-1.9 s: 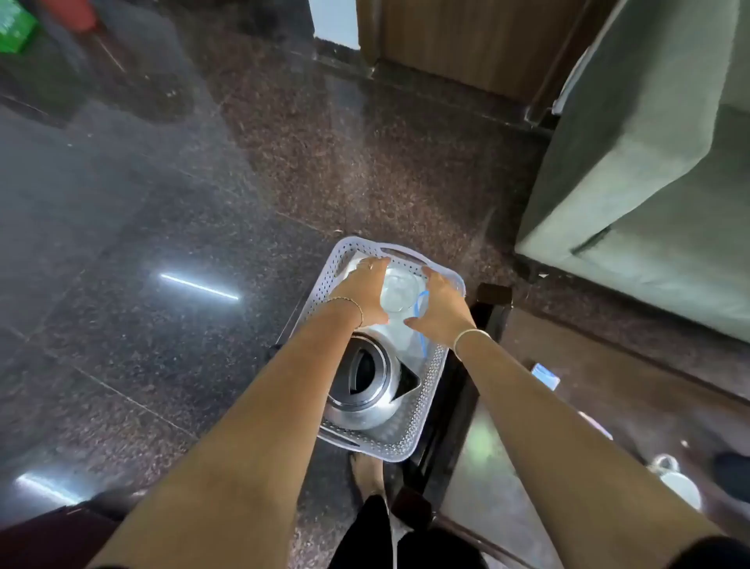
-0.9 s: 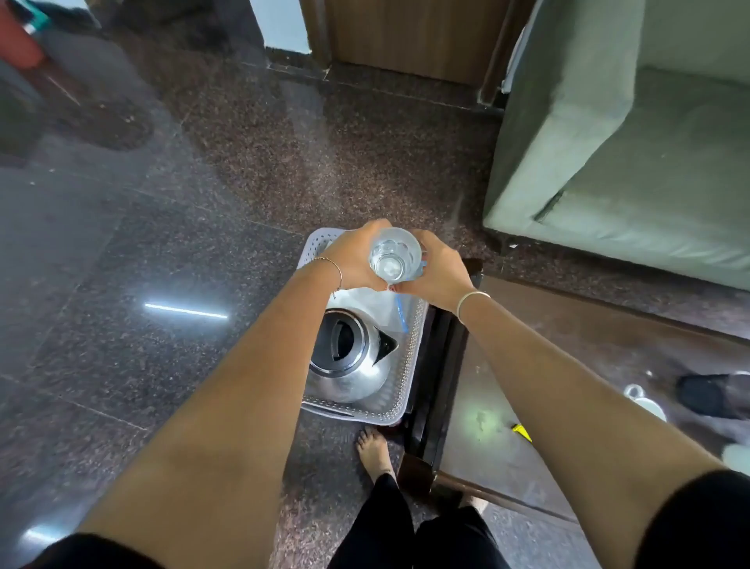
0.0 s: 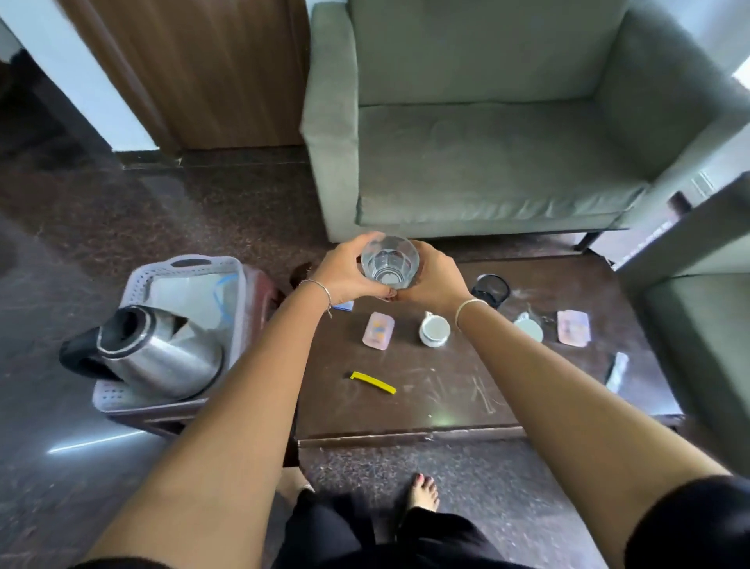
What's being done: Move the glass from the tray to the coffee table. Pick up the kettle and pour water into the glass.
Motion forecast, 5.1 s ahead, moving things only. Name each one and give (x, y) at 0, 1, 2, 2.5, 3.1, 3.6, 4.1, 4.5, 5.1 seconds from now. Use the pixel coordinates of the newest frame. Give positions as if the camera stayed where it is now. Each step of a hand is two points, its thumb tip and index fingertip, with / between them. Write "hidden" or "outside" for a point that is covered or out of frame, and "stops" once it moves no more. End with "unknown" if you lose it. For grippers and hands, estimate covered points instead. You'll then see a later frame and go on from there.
clear drinking glass: (389, 263) (495, 352) (490, 356) stops
steel electric kettle: (155, 352) (155, 352) (155, 352) (155, 352) (155, 352) (155, 352) (159, 347) (164, 351) (172, 339)
left hand: (396, 297)/(386, 241) (496, 373)/(496, 333) (485, 371)/(485, 328) (454, 348)/(444, 320) (246, 361)/(246, 346) (57, 348)/(75, 357) (88, 322)/(99, 342) (101, 315)/(92, 352) (102, 302)/(84, 347)
right hand: (379, 293)/(393, 249) (491, 367)/(505, 343) (485, 368)/(510, 343) (476, 347)/(494, 312) (283, 381)/(294, 339) (88, 358)/(105, 367) (92, 348)/(115, 313) (112, 357)/(125, 315) (114, 351)/(141, 296)

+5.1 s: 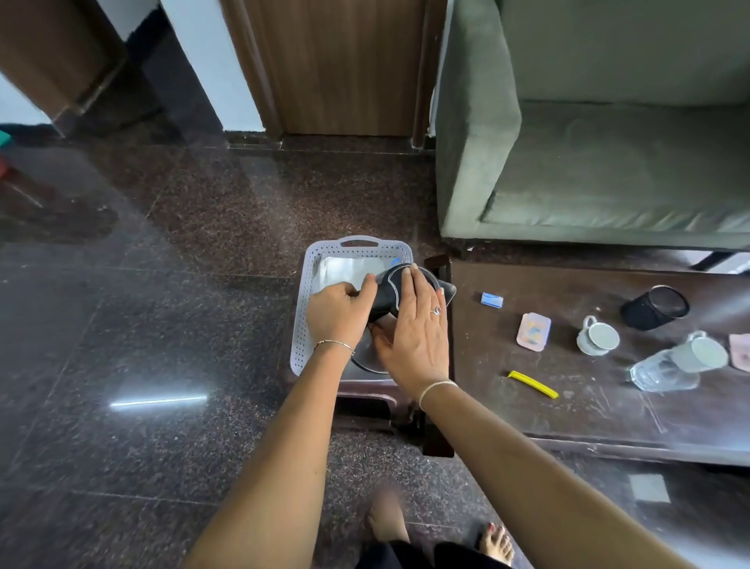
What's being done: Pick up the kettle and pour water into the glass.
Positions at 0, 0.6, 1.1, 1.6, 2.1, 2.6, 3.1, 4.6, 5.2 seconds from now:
steel electric kettle: (384, 317) (519, 353) (626, 387) (610, 374) (606, 372) (601, 373) (595, 372) (596, 369) (599, 366)
left hand: (368, 274)/(353, 315) (552, 310)/(529, 368) (725, 347)/(682, 396) (697, 325)/(676, 358) (694, 325)/(662, 350) (692, 324)/(658, 346) (685, 327)/(654, 346) (697, 328)/(660, 342) (706, 325)/(667, 340)
right hand: (379, 322)/(409, 272) (555, 390)/(614, 309) (701, 416)/outside (689, 387)/(738, 336) (686, 377)/(726, 336) (686, 374)/(717, 336) (685, 375)/(713, 341) (694, 376)/(722, 342) (699, 375)/(728, 341)

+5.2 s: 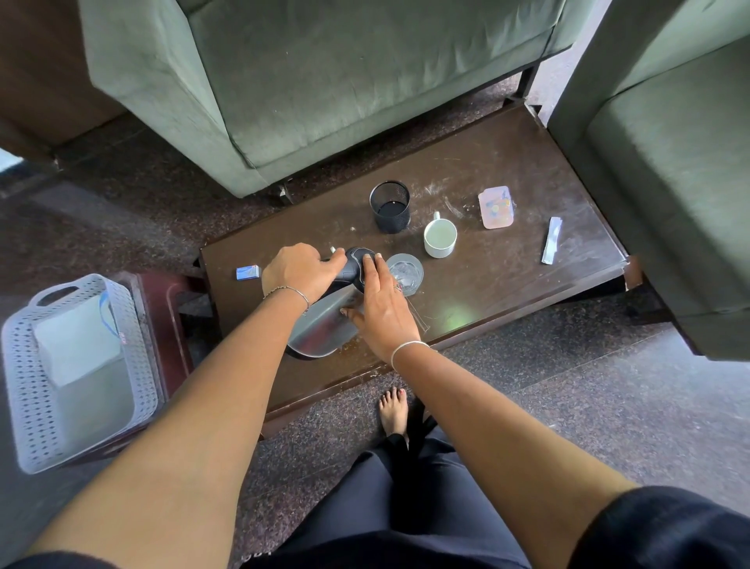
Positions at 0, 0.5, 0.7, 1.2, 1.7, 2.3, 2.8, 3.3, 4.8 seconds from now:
steel electric kettle: (332, 306) (329, 307) (328, 305) (328, 308) (326, 315) (323, 320) (251, 342) (64, 430) outside
left hand: (341, 250)/(314, 283) (338, 250)/(312, 281) (340, 248)/(312, 278) (336, 250)/(310, 282) (321, 258)/(301, 296) (300, 263)/(289, 303) (198, 289)/(211, 329) outside/(8, 429) outside
right hand: (351, 305)/(371, 254) (347, 305)/(369, 254) (347, 303)/(370, 253) (349, 305)/(369, 254) (345, 310)/(360, 259) (337, 315)/(343, 261) (268, 340)/(259, 286) (129, 354)/(161, 325) (39, 348)/(47, 354)

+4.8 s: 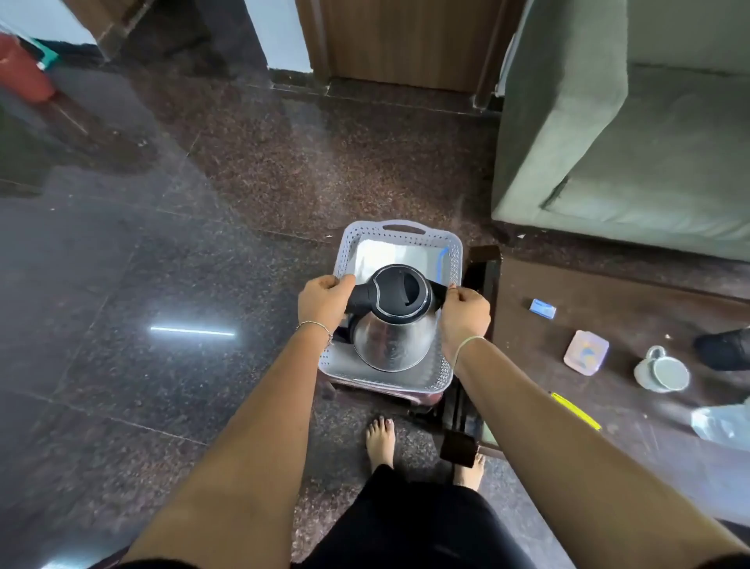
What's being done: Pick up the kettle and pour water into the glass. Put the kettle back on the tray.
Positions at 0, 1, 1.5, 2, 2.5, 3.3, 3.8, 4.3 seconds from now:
clear zip bag with blue seal: (401, 257) (401, 257) (401, 257) (401, 257) (401, 257) (385, 260) (385, 252) (419, 230)
stack of white tissues: (393, 256) (393, 256) (393, 256) (393, 256) (393, 256) (377, 264) (375, 257) (413, 234)
left hand: (350, 281)/(343, 297) (349, 291)/(341, 304) (392, 250)/(388, 261) (452, 256)/(464, 263) (447, 281)/(429, 276) (412, 269)/(404, 265) (406, 261)/(401, 255) (419, 231)/(416, 231)
right hand: (455, 288)/(443, 294) (450, 305)/(442, 305) (471, 289)/(460, 285) (485, 269)/(481, 266) (458, 283)/(463, 273) (458, 285)/(459, 279) (459, 286)/(459, 281) (470, 268)/(469, 261)

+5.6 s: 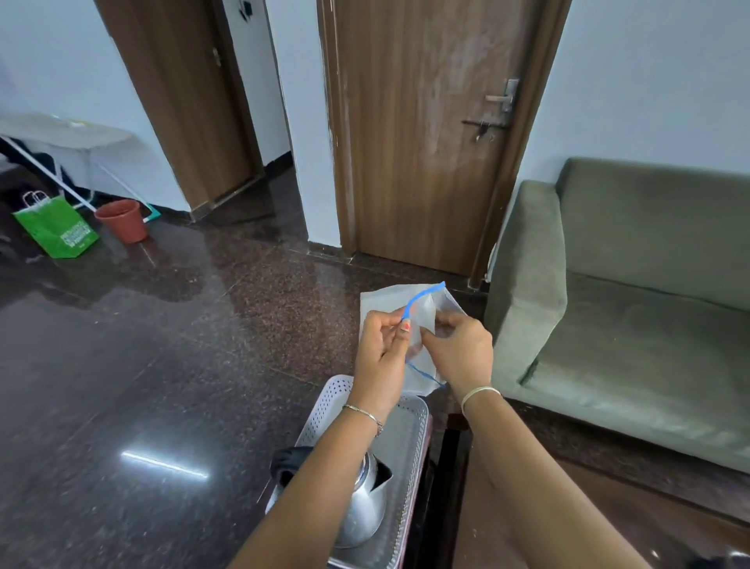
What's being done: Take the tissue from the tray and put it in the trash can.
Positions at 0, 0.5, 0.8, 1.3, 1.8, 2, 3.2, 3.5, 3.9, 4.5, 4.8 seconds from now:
clear zip bag with blue seal: (410, 328) (389, 324) (411, 325) (413, 334) (391, 358) (389, 368) (375, 424) (372, 427) (375, 430) (376, 425) (380, 420)
stack of white tissues: (402, 323) (376, 318) (401, 323) (406, 332) (467, 359) (476, 361) (427, 361) (422, 357) (421, 364) (418, 369) (430, 376)
left hand: (404, 323)/(406, 323) (401, 321)/(404, 314) (354, 307)/(340, 301) (357, 311)/(368, 314) (339, 350)/(348, 344) (339, 366)/(347, 361) (320, 403)/(328, 401) (321, 408)/(325, 407) (327, 413)/(325, 403) (339, 395)/(342, 386) (387, 349)/(394, 365)
right hand: (420, 329)/(423, 322) (413, 326)/(411, 328) (426, 317)/(429, 331) (425, 336)/(427, 329) (479, 351)/(484, 344) (490, 358)/(491, 348) (424, 373)/(426, 372) (418, 369)/(421, 366) (418, 376)/(421, 373) (418, 382)/(424, 379) (437, 387)/(439, 383)

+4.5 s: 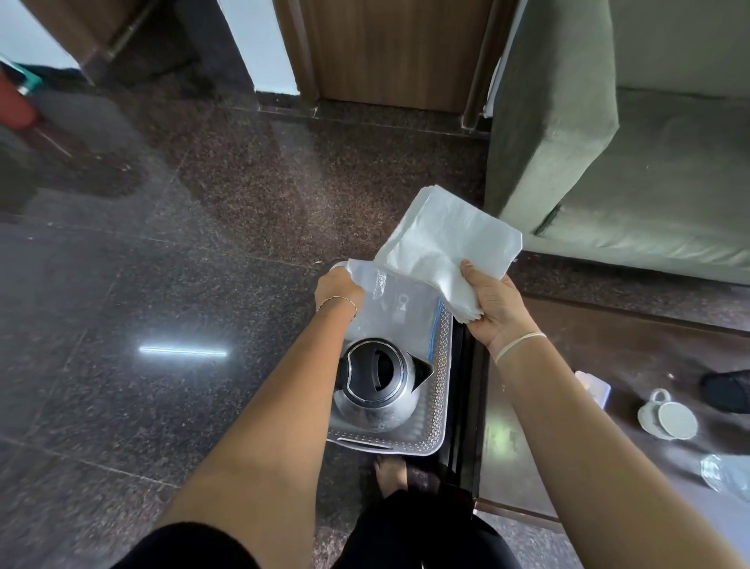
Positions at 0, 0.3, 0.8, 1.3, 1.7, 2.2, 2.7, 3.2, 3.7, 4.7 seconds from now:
stack of white tissues: (449, 246) (475, 257) outside outside outside outside outside outside outside outside
small black mesh bin: (727, 391) (727, 391) (727, 391) (727, 391) (727, 391) (727, 391) (727, 391) (727, 391) (727, 391) (737, 408)
left hand: (350, 290)/(351, 278) (413, 229)/(425, 250) outside/(747, 384) outside outside outside outside outside outside (743, 393)/outside
right hand: (455, 265)/(458, 258) (493, 272)/(490, 264) outside outside outside outside outside outside outside outside

